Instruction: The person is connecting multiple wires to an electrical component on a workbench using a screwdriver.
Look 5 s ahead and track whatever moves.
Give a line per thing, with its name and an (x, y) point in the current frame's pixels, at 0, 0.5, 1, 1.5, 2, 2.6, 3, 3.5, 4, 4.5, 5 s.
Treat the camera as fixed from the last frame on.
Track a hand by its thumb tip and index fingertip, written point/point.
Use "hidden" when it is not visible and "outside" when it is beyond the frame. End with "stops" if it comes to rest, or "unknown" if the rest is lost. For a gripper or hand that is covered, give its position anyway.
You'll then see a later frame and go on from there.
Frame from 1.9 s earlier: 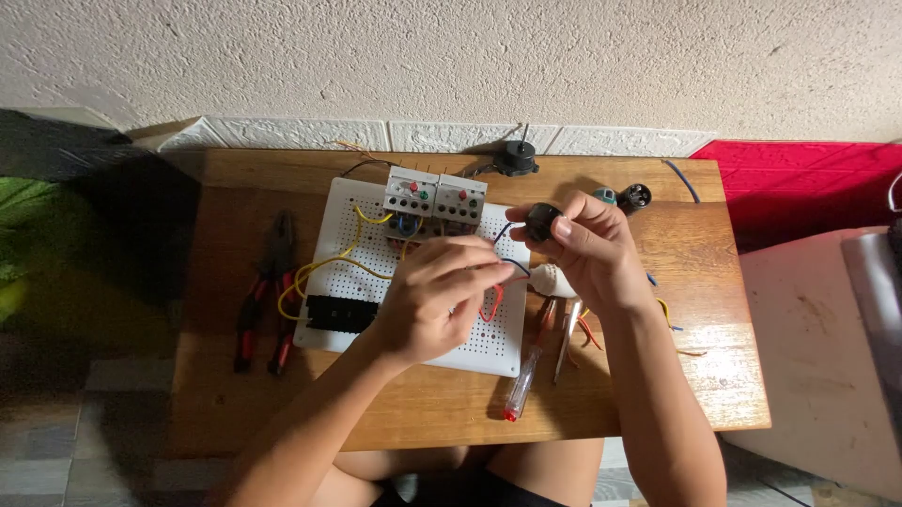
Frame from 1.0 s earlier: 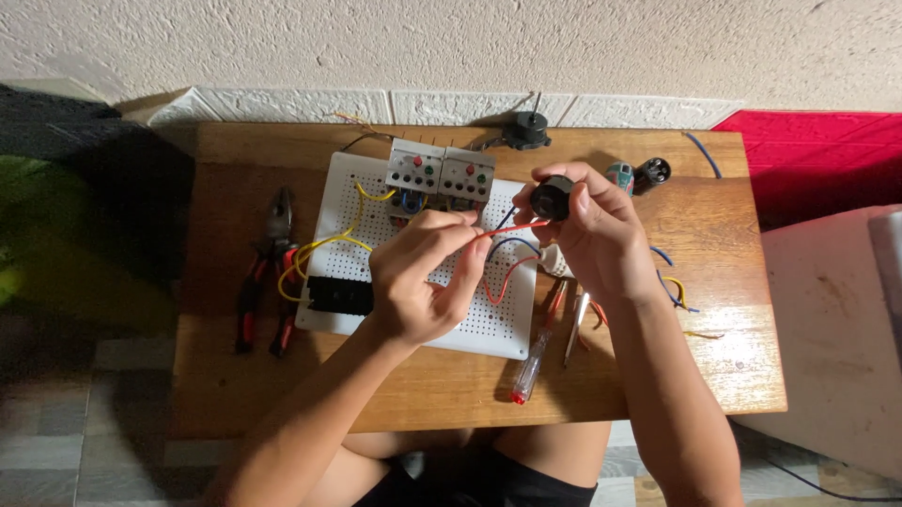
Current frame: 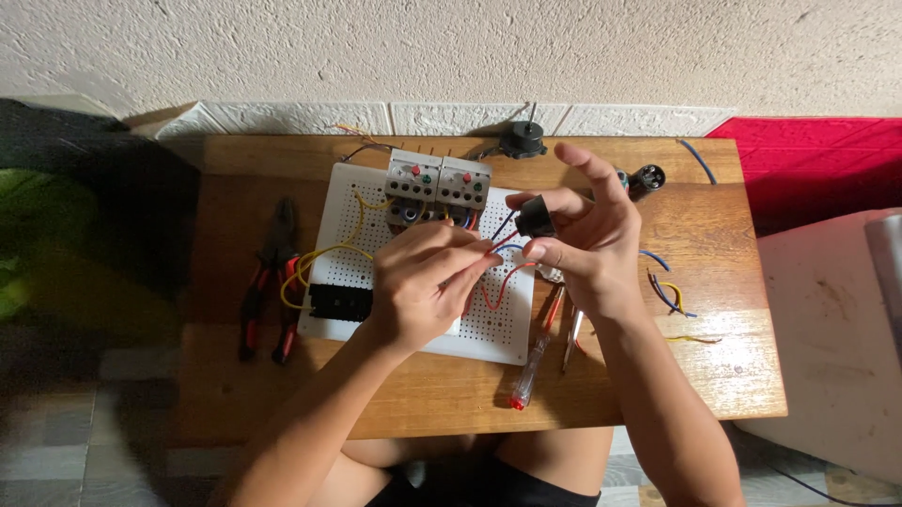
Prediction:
black socket cap: (534, 217) (504, 237) (496, 242) (478, 225) (475, 230) (475, 230) hidden hidden hidden hidden hidden
red wire: (502, 244) (523, 231) (522, 237) (518, 233) (503, 241) (499, 251) (494, 258) (489, 254) (486, 253) (496, 253) (496, 247)
left hand: (493, 253)/(496, 255) (492, 259)/(489, 261) (491, 254)/(501, 213) (527, 310)/(489, 242) (483, 256)/(495, 255) (484, 259)/(497, 256) (479, 261)/(498, 250) (474, 256)/(492, 261) (477, 255)/(488, 262) (484, 255)/(494, 253) (482, 249)/(491, 249)
right hand: (519, 248)/(560, 151) (487, 277)/(522, 172) (524, 239)/(513, 195) (541, 221)/(543, 224) (509, 250)/(508, 232) (512, 249)/(522, 239) (496, 261)/(507, 252) (503, 245)/(498, 250) (502, 245)/(488, 251) (502, 252)/(504, 250) (498, 253)/(502, 243)

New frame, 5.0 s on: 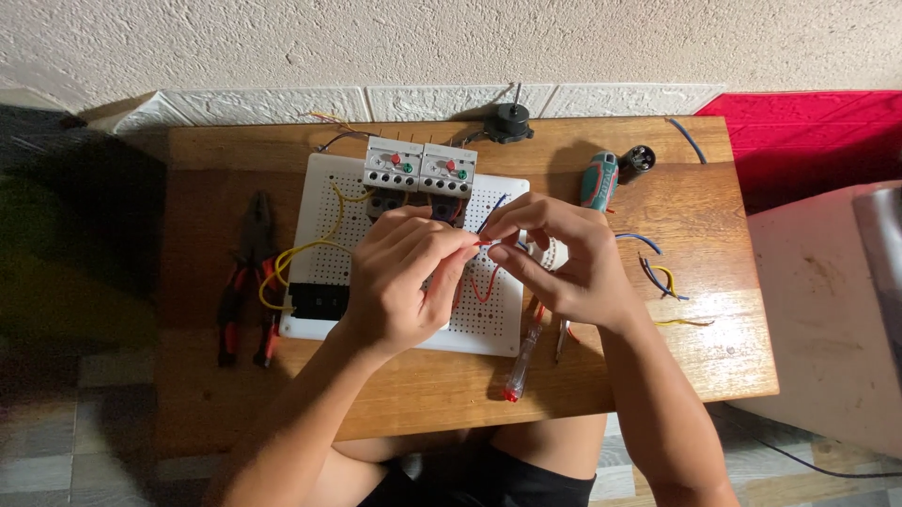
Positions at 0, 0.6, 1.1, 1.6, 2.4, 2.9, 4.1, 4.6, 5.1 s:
black lamp socket body: (636, 162) (636, 162) (636, 162) (636, 157) (469, 259) (459, 268) (470, 254) stops
red wire: (482, 244) (486, 253) (480, 248) (469, 238) (445, 249) (447, 250) (460, 258) stops
clear and red tester screwdriver: (526, 351) (526, 351) (526, 351) (526, 351) (526, 351) (531, 352) (604, 201) (593, 200) (593, 210)
left hand: (468, 246)/(477, 245) (471, 252)/(484, 258) (475, 253)/(468, 249) (465, 245)/(462, 255) (486, 276)/(444, 283) (491, 274)/(450, 275) (505, 268)/(454, 276) (504, 269)/(460, 266) (503, 271)/(468, 260)
right hand: (485, 249)/(489, 239) (498, 250)/(492, 261) (674, 132)/(655, 139) (631, 169)/(650, 145) (512, 330)/(510, 296) (529, 400)/(484, 403) (657, 194)/(716, 149) (637, 188)/(693, 151) (622, 199)/(691, 186)

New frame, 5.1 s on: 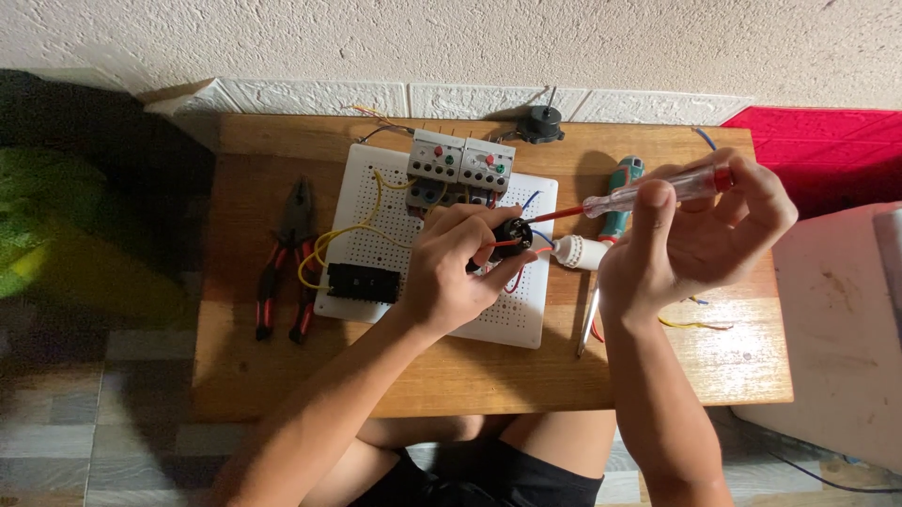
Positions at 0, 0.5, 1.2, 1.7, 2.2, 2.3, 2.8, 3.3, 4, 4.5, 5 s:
clear and red tester screwdriver: (631, 197) (627, 183) (625, 182) (625, 181) (623, 178) (623, 180) (625, 179) stops
left hand: (536, 256)/(504, 243) (537, 258)/(492, 259) (537, 254)/(511, 229) (538, 252)/(514, 212) (538, 252)/(514, 220) (540, 252)/(512, 222) (538, 250)/(509, 231) (539, 252)/(514, 226) (537, 252)/(515, 217) stops
right hand: (663, 184)/(727, 176) (665, 168)/(738, 118) (673, 177)/(727, 121) (699, 169)/(721, 112) (704, 157)/(720, 110) (713, 159)/(719, 125) (688, 150)/(721, 123) (690, 151)/(725, 111) (691, 155)/(729, 103) stops

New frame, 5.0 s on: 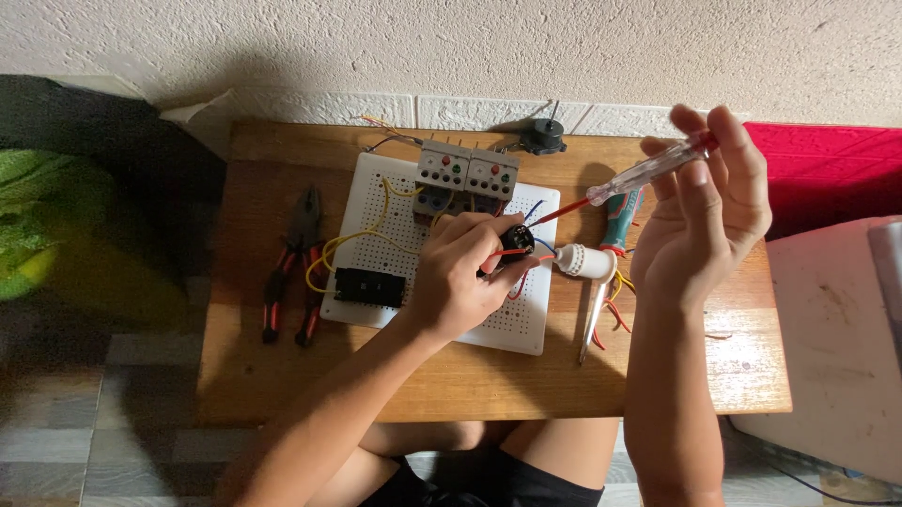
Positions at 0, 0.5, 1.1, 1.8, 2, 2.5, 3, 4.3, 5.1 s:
black lamp socket body: (514, 242) (514, 242) (515, 241) (515, 241) (515, 247) (518, 249) (519, 247) (540, 222) (551, 218)
red wire: (507, 252) (507, 252) (508, 251) (506, 253) (503, 258) (506, 260) (505, 258) (514, 229) (510, 227)
clear and red tester screwdriver: (624, 183) (623, 184) (626, 184) (669, 182) (670, 228) (599, 290) (596, 318) stops
left hand: (538, 260)/(518, 224) (539, 259)/(517, 230) (540, 259)/(518, 231) (544, 257)/(488, 274) (538, 259)/(525, 226) (537, 260)/(528, 223) (537, 261)/(529, 221) (503, 236)/(507, 241) (499, 235)/(507, 233)
right hand: (688, 161)/(718, 113) (684, 169)/(716, 118) (686, 165)/(719, 126) (729, 149)/(770, 107) (694, 170)/(697, 140) (582, 239)/(584, 217) (586, 263)/(592, 234) (532, 241)/(555, 165) (527, 243)/(542, 194)

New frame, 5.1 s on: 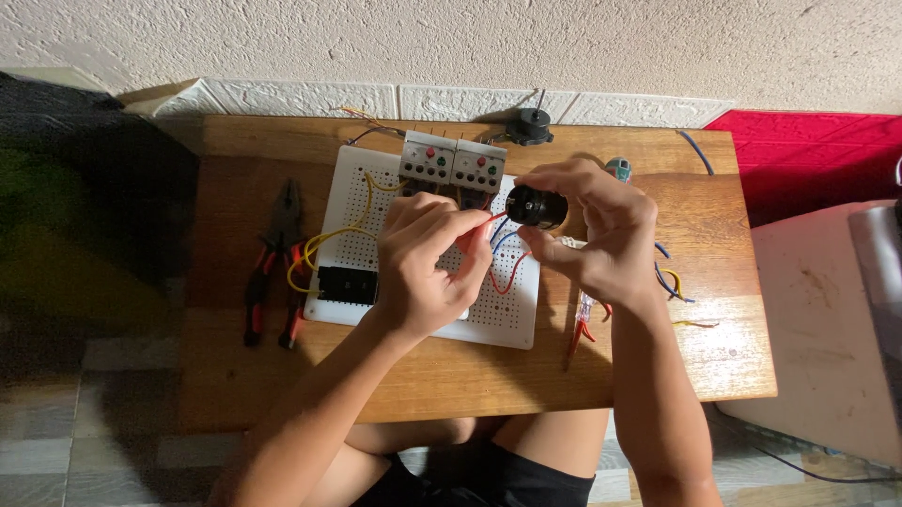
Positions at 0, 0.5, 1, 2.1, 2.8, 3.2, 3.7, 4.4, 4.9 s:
black lamp socket body: (537, 207) (539, 210) (540, 215) (519, 216) (513, 211) (512, 218) (514, 211) (506, 210) (495, 243)
red wire: (495, 217) (501, 222) (505, 224) (487, 212) (495, 215) (492, 226) (498, 208) (496, 193) (500, 204)
left hand: (484, 225)/(492, 223) (485, 227)/(497, 228) (488, 233)/(501, 231) (480, 223)/(489, 222) (481, 220)/(482, 240) (495, 235)/(489, 242) (494, 231)/(501, 224) (525, 249)/(500, 206) (523, 260)/(489, 234)
right hand: (513, 233)/(527, 182) (517, 233)/(524, 186) (525, 239)/(526, 191) (504, 244)/(519, 198) (511, 234)/(522, 197) (510, 238)/(525, 206) (511, 239)/(532, 192) (501, 229)/(535, 187) (488, 251)/(525, 225)

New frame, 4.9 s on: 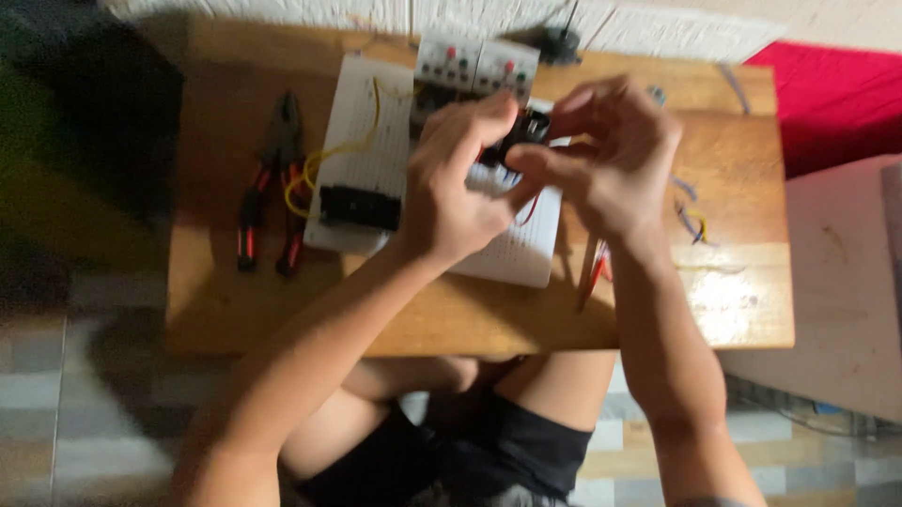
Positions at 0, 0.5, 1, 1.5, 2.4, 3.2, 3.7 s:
red wire: (530, 86) (533, 100) (537, 114) (542, 116) hidden (534, 111) (535, 113)
large green-handled screwdriver: (654, 97) (654, 97) (654, 97) (654, 97) (869, 7) outside outside
left hand: (549, 163)/(515, 123) (552, 150)/(520, 121) (543, 150)/(527, 124) (546, 155)/(532, 124) (543, 156)/(531, 114) (543, 158)/(526, 122) (545, 155)/(532, 117)
right hand: (511, 148)/(558, 115) (601, 96)/(626, 58) (636, 138)/(677, 121) (644, 89)/(694, 83) outside outside outside

